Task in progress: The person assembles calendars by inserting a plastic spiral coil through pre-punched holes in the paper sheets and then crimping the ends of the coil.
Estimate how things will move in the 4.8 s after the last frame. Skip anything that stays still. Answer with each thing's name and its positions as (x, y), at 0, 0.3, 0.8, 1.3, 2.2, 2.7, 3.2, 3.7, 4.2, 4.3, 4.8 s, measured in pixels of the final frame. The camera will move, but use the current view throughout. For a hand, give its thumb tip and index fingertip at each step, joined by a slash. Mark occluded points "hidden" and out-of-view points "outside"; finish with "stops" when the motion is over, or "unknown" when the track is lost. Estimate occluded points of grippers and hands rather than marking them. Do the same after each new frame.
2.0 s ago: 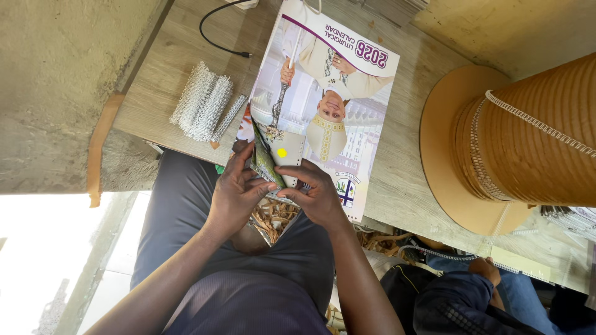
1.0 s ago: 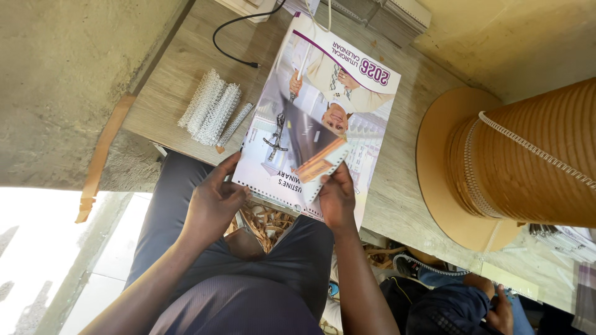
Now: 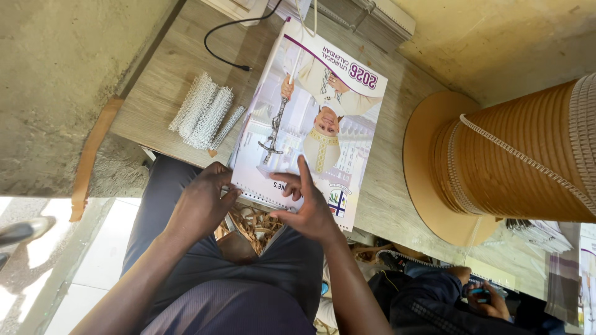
2026 liturgical calendar: (312, 126) (312, 124) (314, 125) (318, 129) (299, 147) (298, 144) (302, 147) (308, 148) stops
left hand: (237, 193)/(237, 190) (235, 190)/(235, 190) (246, 174)/(258, 160) (261, 171)/(254, 138) (233, 230)/(219, 173) (307, 243)/(311, 231) (308, 222)/(313, 219) (319, 235)/(314, 231) stops
right hand: (270, 213)/(304, 156) (304, 178)/(303, 155) (303, 177)/(306, 176) (273, 202)/(285, 176) (329, 260)/(344, 235) (338, 259)/(340, 241) (333, 252)/(336, 242) (317, 231)/(322, 229) (318, 233)/(328, 237) stops

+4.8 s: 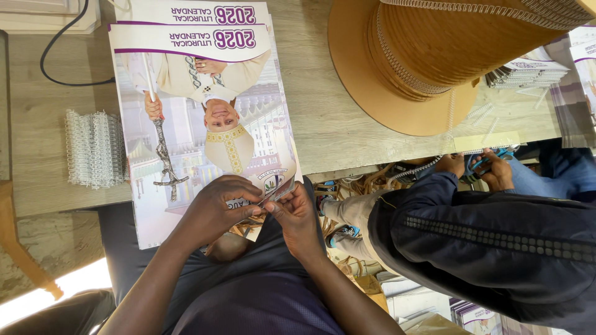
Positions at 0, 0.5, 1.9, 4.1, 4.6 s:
2026 liturgical calendar: (202, 128) (210, 129) (211, 38) (209, 126) (209, 126)
left hand: (263, 207)/(260, 203) (152, 214)/(133, 200) (131, 167)/(124, 163) unknown
right hand: (269, 203)/(280, 197) (297, 201)/(292, 194) (290, 138)/(283, 127) outside outside

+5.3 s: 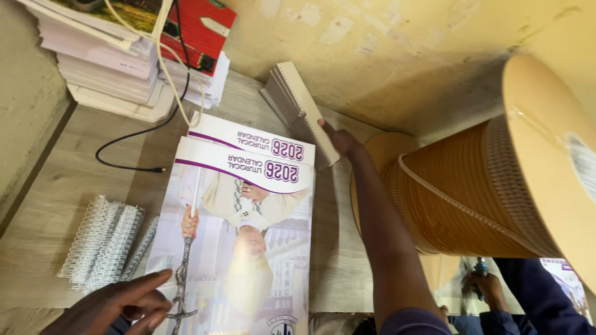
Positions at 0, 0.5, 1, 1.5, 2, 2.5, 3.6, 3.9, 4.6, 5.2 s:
stack of punched cardboard strips: (302, 114) (311, 126) (312, 129) (339, 166) (341, 264) (339, 261) (333, 262) stops
single punched cardboard strip: hidden hidden hidden hidden hidden hidden hidden hidden (343, 265) (309, 265)
left hand: (152, 325)/(163, 268) (321, 279)/(313, 230) (332, 167)/(317, 177) (341, 208)/(334, 211) (337, 326)/(317, 302) outside outside outside outside outside
right hand: (318, 121)/(321, 143) (323, 135)/(322, 149) (324, 135)/(324, 152) (349, 182)/(344, 193) (351, 279)/(349, 309) (330, 280)/(350, 272) (337, 302)/(342, 273) outside/(338, 299) (326, 331)/(330, 314) outside

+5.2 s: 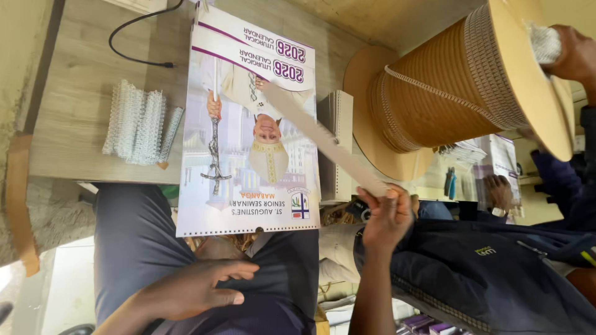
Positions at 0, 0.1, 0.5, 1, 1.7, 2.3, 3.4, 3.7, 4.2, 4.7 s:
single punched cardboard strip: (324, 140) (338, 188) (272, 207) (258, 220) (247, 224) (245, 224) (255, 220) stops
white binding coil: hidden hidden hidden hidden hidden hidden (109, 109) (109, 109) (69, 103) (88, 107)
white binding coil: hidden hidden hidden hidden hidden hidden (94, 102) (104, 105) (65, 103) (83, 107)
left hand: (240, 296)/(257, 269) (242, 298)/(262, 272) (227, 243)/(250, 188) (222, 239)/(237, 200) (191, 253)/(169, 197) (183, 249)/(169, 245) (88, 119)/(95, 121) (102, 121)/(97, 128) (94, 124)/(84, 117) (100, 123)/(96, 133)
right hand: (393, 196)/(383, 194) (368, 204)/(360, 201) (325, 226)/(317, 216) (284, 233)/(284, 198) (309, 241)/(323, 212) (307, 236)/(314, 242) (326, 232)/(328, 221) (327, 231)/(329, 219) stops

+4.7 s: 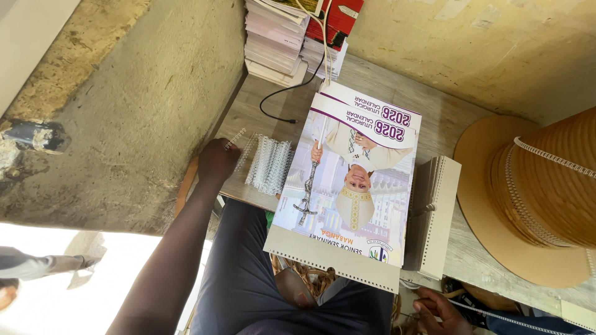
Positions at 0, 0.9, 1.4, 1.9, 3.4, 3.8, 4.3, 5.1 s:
white binding coil: (237, 139) (242, 139) (234, 127) (323, 279) (292, 263) (297, 260) (297, 260) (289, 260)
white binding coil: (234, 139) (240, 139) (220, 129) (241, 254) (259, 243) (244, 256) (328, 307) (361, 283)
left hand: (240, 151)/(236, 157) (236, 151)/(234, 152) (236, 141)/(228, 141) (266, 265)/(261, 267) (280, 251)/(279, 249) (233, 246)/(254, 261) (321, 308)/(332, 306) (349, 283)/(326, 279)
right hand: (415, 304)/(419, 289) (412, 305)/(415, 289) (428, 300)/(424, 291) (318, 274)/(308, 266) (313, 268)/(315, 278) (298, 298)/(295, 307) (337, 314)/(336, 303) (375, 287)/(369, 281)

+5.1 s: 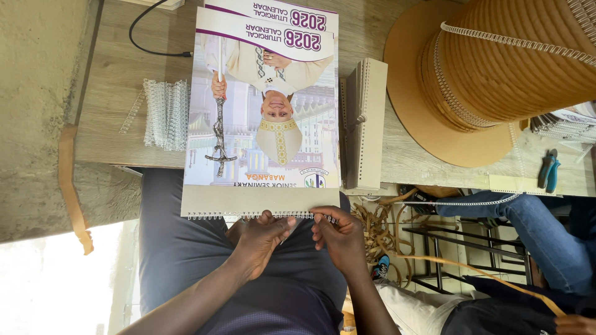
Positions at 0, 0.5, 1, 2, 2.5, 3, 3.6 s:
2026 liturgical calendar: (263, 112) (264, 110) (262, 114) (268, 126) (275, 110) (282, 102) (288, 108)
single punched cardboard strip: (261, 202) (257, 202) (256, 202) (267, 212) (280, 193) (286, 176) (293, 185)
white binding coil: (219, 216) (217, 215) (216, 215) (226, 226) (241, 208) (249, 187) (253, 203)
white binding coil: (303, 216) (302, 213) (302, 214) (312, 223) (322, 206) (326, 193) (340, 196)
left hand: (291, 219)/(267, 223) (288, 214)/(266, 224) (285, 209)/(273, 227) (228, 218)/(240, 240) (232, 215)/(237, 209) (237, 188)/(220, 184) (246, 186)/(243, 176)
right hand: (316, 216)/(309, 212) (314, 227)/(320, 230) (324, 210)/(325, 213) (319, 221)/(315, 225) (308, 203)/(308, 207) (313, 189)/(312, 193) (319, 196)/(322, 204)

